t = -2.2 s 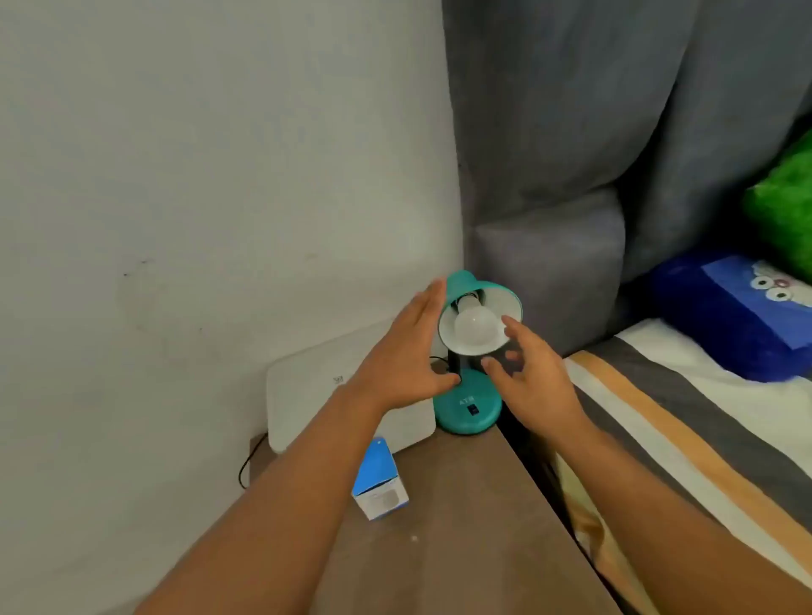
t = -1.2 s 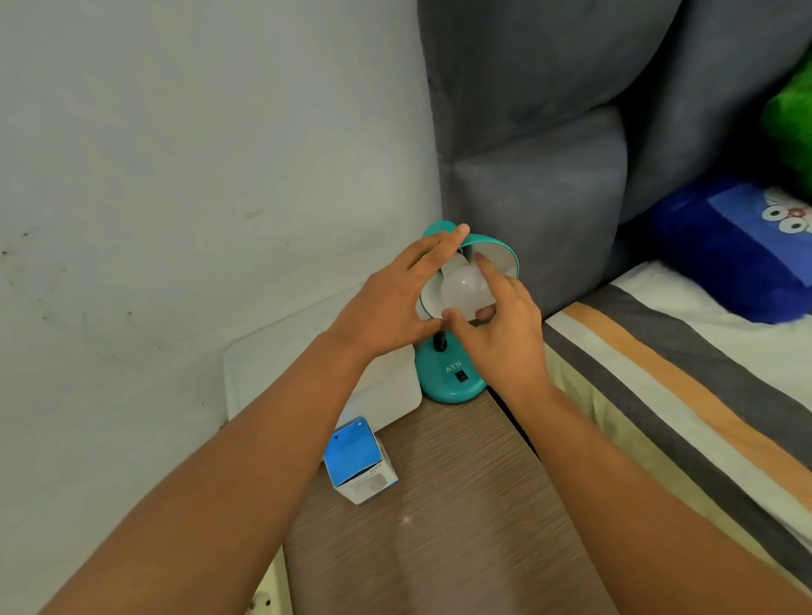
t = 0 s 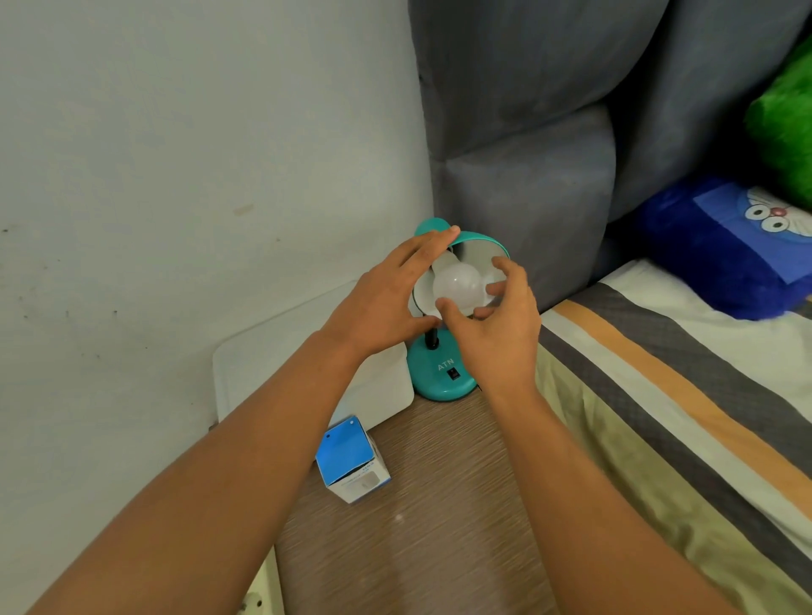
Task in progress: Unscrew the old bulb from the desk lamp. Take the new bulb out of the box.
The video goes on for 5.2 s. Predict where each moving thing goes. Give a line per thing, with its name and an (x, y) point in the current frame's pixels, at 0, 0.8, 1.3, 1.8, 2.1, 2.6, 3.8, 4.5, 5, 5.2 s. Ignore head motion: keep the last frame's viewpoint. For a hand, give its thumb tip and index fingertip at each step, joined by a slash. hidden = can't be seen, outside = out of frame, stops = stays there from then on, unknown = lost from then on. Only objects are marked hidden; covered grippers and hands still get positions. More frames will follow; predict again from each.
white light bulb: (457, 284) (455, 282) (458, 283) (461, 285) (460, 284) (460, 284) (494, 406) (450, 575) outside outside
left hand: (453, 315)/(449, 229) (454, 314)/(450, 231) (453, 316)/(452, 232) (452, 318)/(453, 233) (456, 314)/(453, 231) (454, 319)/(455, 234) (424, 345)/(416, 242) outside/(372, 561) outside/(376, 576) outside/(369, 568)
right hand: (439, 298)/(489, 260) (444, 281)/(477, 269) (444, 284)/(477, 262) (437, 297)/(478, 264) (456, 275)/(477, 272) (449, 278)/(474, 271) (481, 419)/(507, 385) (437, 604)/(458, 552) outside/(458, 581) (433, 614)/(461, 553)

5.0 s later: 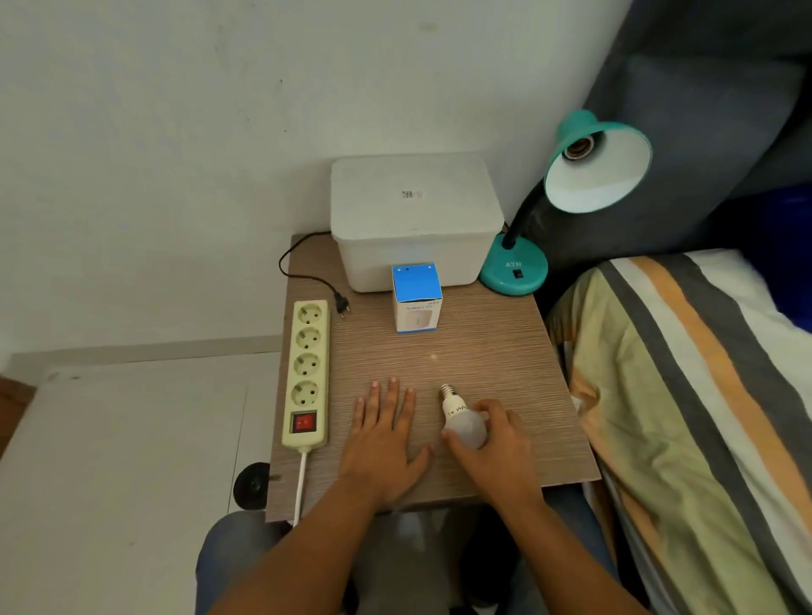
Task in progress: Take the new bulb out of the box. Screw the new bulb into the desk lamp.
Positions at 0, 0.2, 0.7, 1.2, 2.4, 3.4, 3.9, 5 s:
white light bulb: hidden hidden hidden hidden (418, 321) (417, 315) (485, 296) (613, 196)
blue and white bulb carton: (417, 298) (417, 298) (417, 298) (418, 297) (419, 321) (419, 320) (418, 325) (428, 320)
left hand: (432, 440)/(408, 382) (427, 427)/(405, 375) (448, 340)/(396, 295) (443, 310)/(401, 297) (446, 344)/(395, 320) (446, 338)/(394, 315) (450, 350)/(377, 317) (542, 207)/(617, 113)
right hand: (445, 432)/(474, 405) (455, 410)/(484, 388) (459, 310)/(451, 283) (437, 306)/(430, 289) (431, 256)/(434, 244) (410, 312)/(424, 296) (488, 295)/(497, 281) (590, 199)/(640, 189)

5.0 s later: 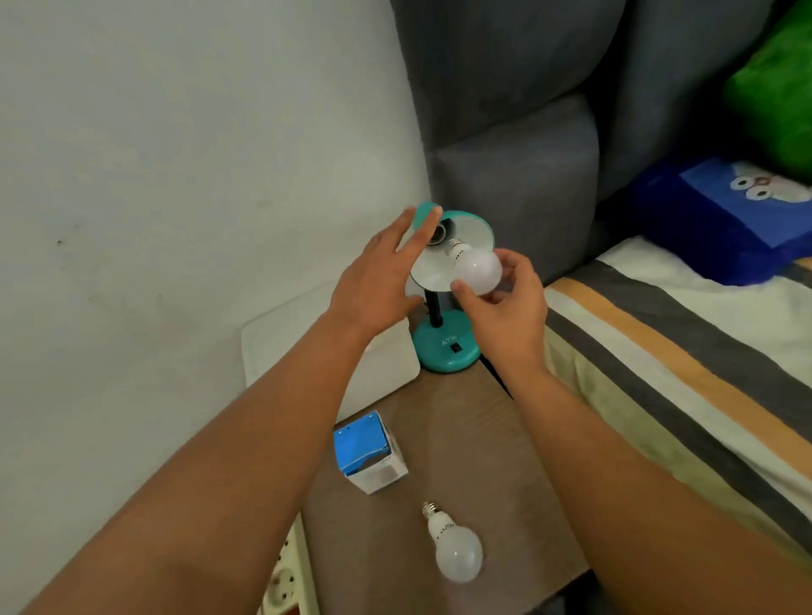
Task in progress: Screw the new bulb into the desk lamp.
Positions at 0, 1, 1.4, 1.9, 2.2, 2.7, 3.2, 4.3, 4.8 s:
white light bulb: (475, 268) (448, 258) (462, 249) (453, 250) stops
left hand: (423, 300)/(433, 208) (433, 283)/(443, 210) stops
right hand: (452, 283)/(492, 253) (426, 265)/(455, 258) (456, 242)/(476, 255) (440, 247)/(463, 259) (451, 235)/(469, 255) (446, 235)/(452, 256) (433, 251)/(471, 232) (450, 235)/(463, 257) (444, 247)/(471, 229)

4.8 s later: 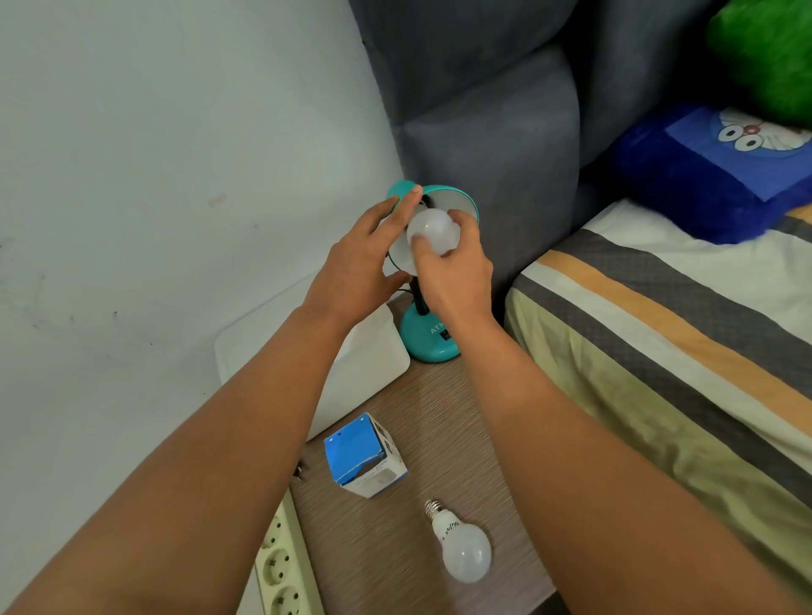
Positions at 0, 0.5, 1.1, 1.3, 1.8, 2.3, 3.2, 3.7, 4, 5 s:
left hand: (415, 272)/(412, 191) (417, 271)/(412, 191) (415, 273)/(411, 191) (416, 272)/(413, 192) (413, 272)/(414, 190) (415, 273)/(411, 191) (417, 269)/(413, 192) (417, 265)/(412, 189) (417, 266)/(412, 191) (391, 394)/(373, 350)
right hand: (421, 233)/(449, 209) (433, 217)/(457, 211) (426, 217)/(444, 241) (430, 220)/(458, 212) (405, 236)/(438, 232) (428, 218)/(431, 248) (432, 222)/(433, 245) (441, 228)/(428, 251) (442, 230)/(420, 259) (406, 464)/(417, 446)

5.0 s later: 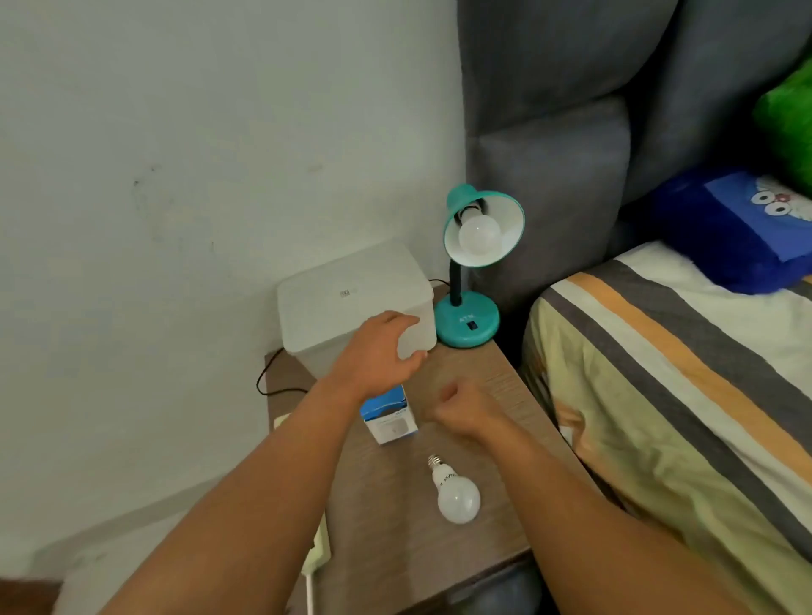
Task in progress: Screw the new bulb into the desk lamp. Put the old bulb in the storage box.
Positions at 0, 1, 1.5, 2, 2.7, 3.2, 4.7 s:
white light bulb: (455, 493) (445, 401) stops
white storage box lid: (351, 293) (351, 293) (346, 292) (343, 282) (337, 363) (430, 500) (439, 509)
left hand: (423, 351)/(415, 315) (395, 404)/(386, 368) (331, 339)/(268, 310) (327, 335)/(293, 312) (310, 451)/(257, 397) (410, 603)/(357, 538) (326, 402)/(280, 384)
right hand: (424, 412)/(435, 403) (426, 393)/(444, 378) (385, 301)/(432, 265) (384, 310)/(405, 271) (391, 410)/(411, 340) (491, 563)/(513, 475) (445, 410)/(459, 373)

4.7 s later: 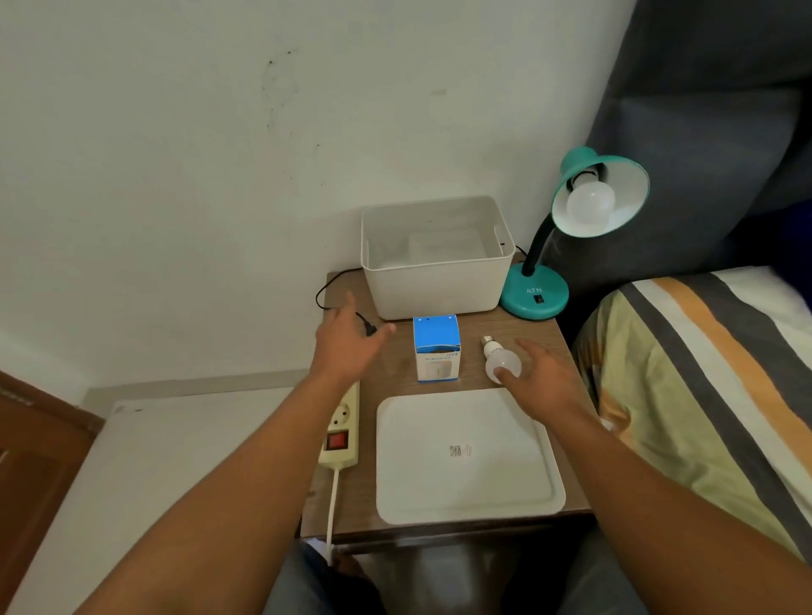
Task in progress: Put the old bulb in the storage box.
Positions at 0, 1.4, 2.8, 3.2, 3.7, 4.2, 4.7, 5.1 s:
white light bulb: (501, 363) (459, 230) (469, 247) (469, 247) (469, 247) (469, 247) hidden hidden
white storage box lid: (466, 453) (466, 453) (463, 450) (462, 448) (469, 446) (451, 362) (427, 263) (438, 235)
left hand: (392, 324)/(351, 296) (395, 269)/(356, 240) (411, 480)/(385, 436) (419, 521)/(378, 454) (423, 529)/(377, 455) (398, 457)/(356, 378) (377, 326)/(349, 266) (395, 282)/(367, 241)
right hand: (499, 366)/(520, 337) (449, 237)/(466, 225) (510, 491)/(543, 416) (514, 516)/(546, 442) (521, 527)/(557, 443) (509, 443)/(547, 355) (473, 316)/(497, 259) (474, 268)/(504, 239)

